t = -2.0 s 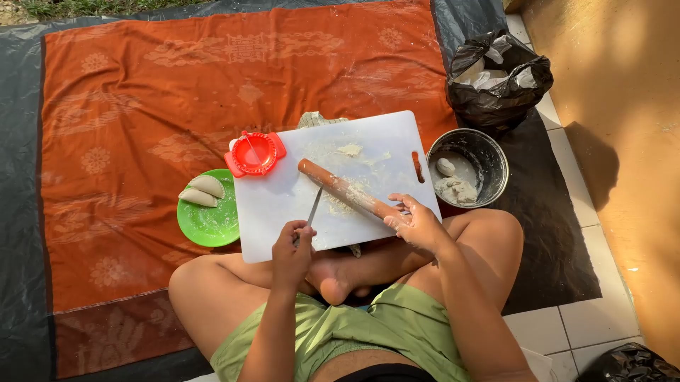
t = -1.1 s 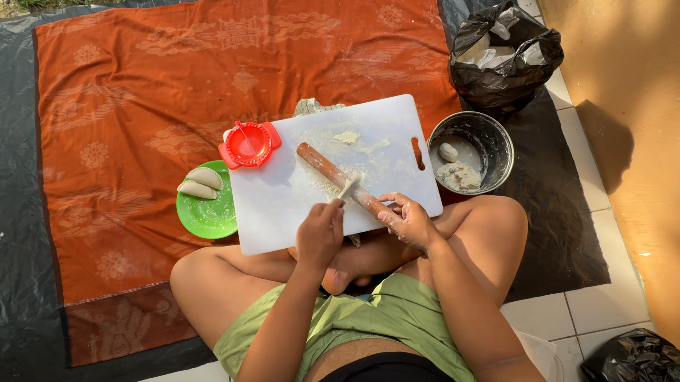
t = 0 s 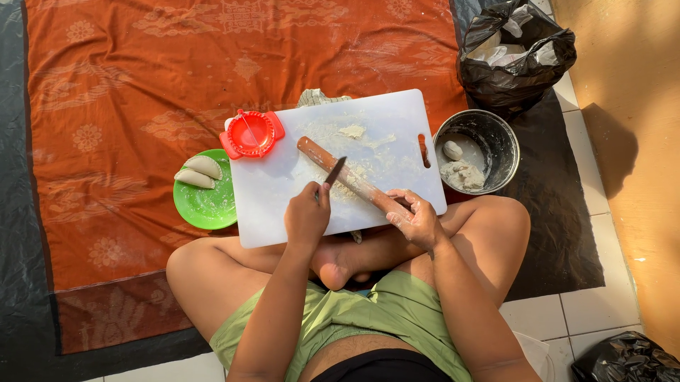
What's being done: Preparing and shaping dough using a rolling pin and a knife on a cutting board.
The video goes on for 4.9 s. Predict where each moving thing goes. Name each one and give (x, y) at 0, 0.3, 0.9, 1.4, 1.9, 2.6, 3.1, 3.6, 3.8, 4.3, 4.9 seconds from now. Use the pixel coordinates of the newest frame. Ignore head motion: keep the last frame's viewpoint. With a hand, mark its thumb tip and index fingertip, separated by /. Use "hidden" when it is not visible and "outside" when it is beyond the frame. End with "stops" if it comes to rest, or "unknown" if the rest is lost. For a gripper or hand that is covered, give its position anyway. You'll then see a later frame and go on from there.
small kitchen knife: (330, 178) (348, 184) (346, 176) (351, 177) (356, 180) (335, 184) (341, 181) (339, 172) (366, 182) (342, 179) (350, 173)
left hand: (323, 185)/(322, 202) (342, 193)/(331, 202) (339, 185)/(331, 200) (344, 186)/(336, 201) (349, 190)/(338, 205) (331, 200)/(331, 188) (338, 197)/(336, 196) (330, 182)/(329, 190) (353, 196)/(349, 207) (340, 192)/(342, 196) (343, 185)/(335, 197)

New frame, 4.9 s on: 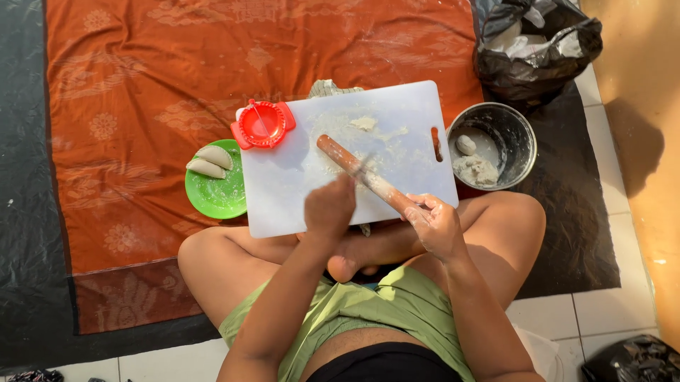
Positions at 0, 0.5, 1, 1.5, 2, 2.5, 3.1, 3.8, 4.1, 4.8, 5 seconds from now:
small kitchen knife: (358, 169) (362, 172) (367, 173) (373, 180) (360, 177) (362, 172) (371, 185) (363, 177) (372, 187) (359, 177) (358, 179)
left hand: (351, 180)/(343, 193) (354, 182)/(344, 198) (360, 185)/(348, 200) (360, 192)/(349, 206) (351, 187)/(343, 199) (358, 182)/(346, 198) (363, 193)/(352, 209) (352, 191)/(352, 195) (359, 199)/(354, 210) (349, 191)/(348, 197) (349, 194)/(348, 199)
right hand: (405, 211)/(404, 201) (403, 214)/(405, 202) (396, 216)/(401, 201) (397, 220)/(403, 205) (398, 221)/(403, 205) (404, 219)/(408, 206) (405, 216)/(406, 205) (402, 214)/(405, 207) (408, 214)/(405, 207) (399, 231)/(411, 209) (401, 226)/(408, 213)

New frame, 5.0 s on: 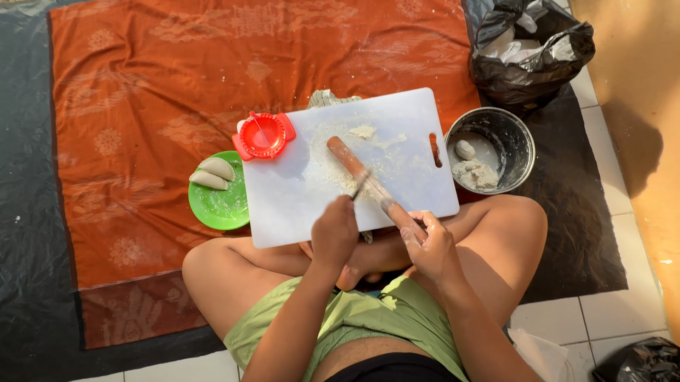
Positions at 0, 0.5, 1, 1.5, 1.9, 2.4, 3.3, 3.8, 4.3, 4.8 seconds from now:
small kitchen knife: (359, 187) (386, 190) (372, 187) (365, 179) (362, 177) (369, 184) (365, 180) (363, 180) (368, 189) (358, 182)
left hand: (351, 202)/(350, 207) (375, 204)/(370, 216) (362, 199)/(357, 209) (362, 186)/(356, 203) (358, 182)/(351, 204) (366, 191)/(353, 212) (360, 186)/(349, 206) (359, 187)/(347, 209) (361, 193)/(347, 215) (354, 187)/(339, 209)

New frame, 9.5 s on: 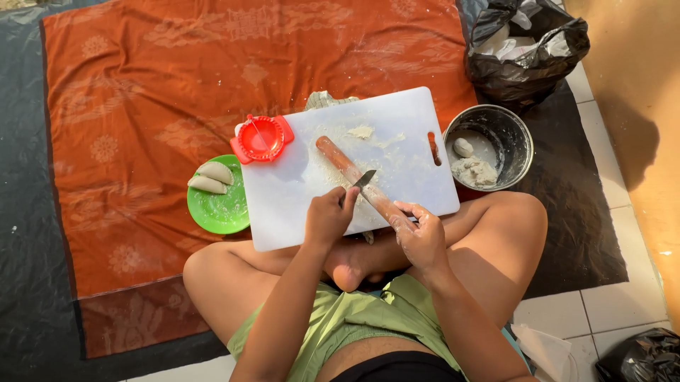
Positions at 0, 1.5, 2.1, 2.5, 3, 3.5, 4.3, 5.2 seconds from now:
small kitchen knife: (360, 183) (355, 177) (361, 184) (376, 199) (344, 181) (345, 170) (353, 171) (355, 172)
left hand: (356, 190)/(343, 213) (353, 185)/(340, 208) (357, 188)/(341, 213) (365, 209)/(366, 218) (338, 196)/(338, 207) (339, 179)/(339, 194) (352, 178)/(341, 199) (353, 178)/(340, 198)

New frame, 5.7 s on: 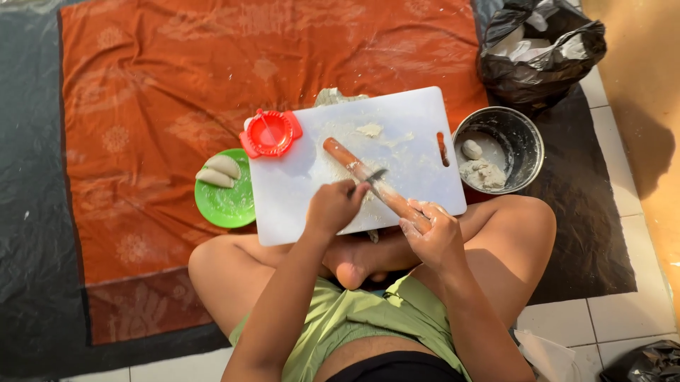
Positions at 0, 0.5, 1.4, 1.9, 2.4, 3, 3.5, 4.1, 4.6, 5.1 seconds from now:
small kitchen knife: (371, 179) (372, 179) (369, 175) (360, 169) (368, 172) (363, 173) (366, 171) (380, 186) stops
left hand: (366, 184)/(351, 204) (367, 184)/(351, 202) (364, 183)/(349, 204) (359, 177)/(345, 199) (367, 179)/(353, 200) (363, 182)/(348, 200) (364, 179)/(349, 199) (378, 192)/(361, 213) stops
right hand: (397, 223)/(411, 208) (397, 223)/(409, 206) (399, 223)/(413, 209) (398, 217)/(412, 205) (405, 212)/(412, 205) (407, 214)/(413, 209) (410, 214)/(417, 207) (409, 214)/(414, 207) (409, 214)/(412, 209) (415, 211)/(414, 210)

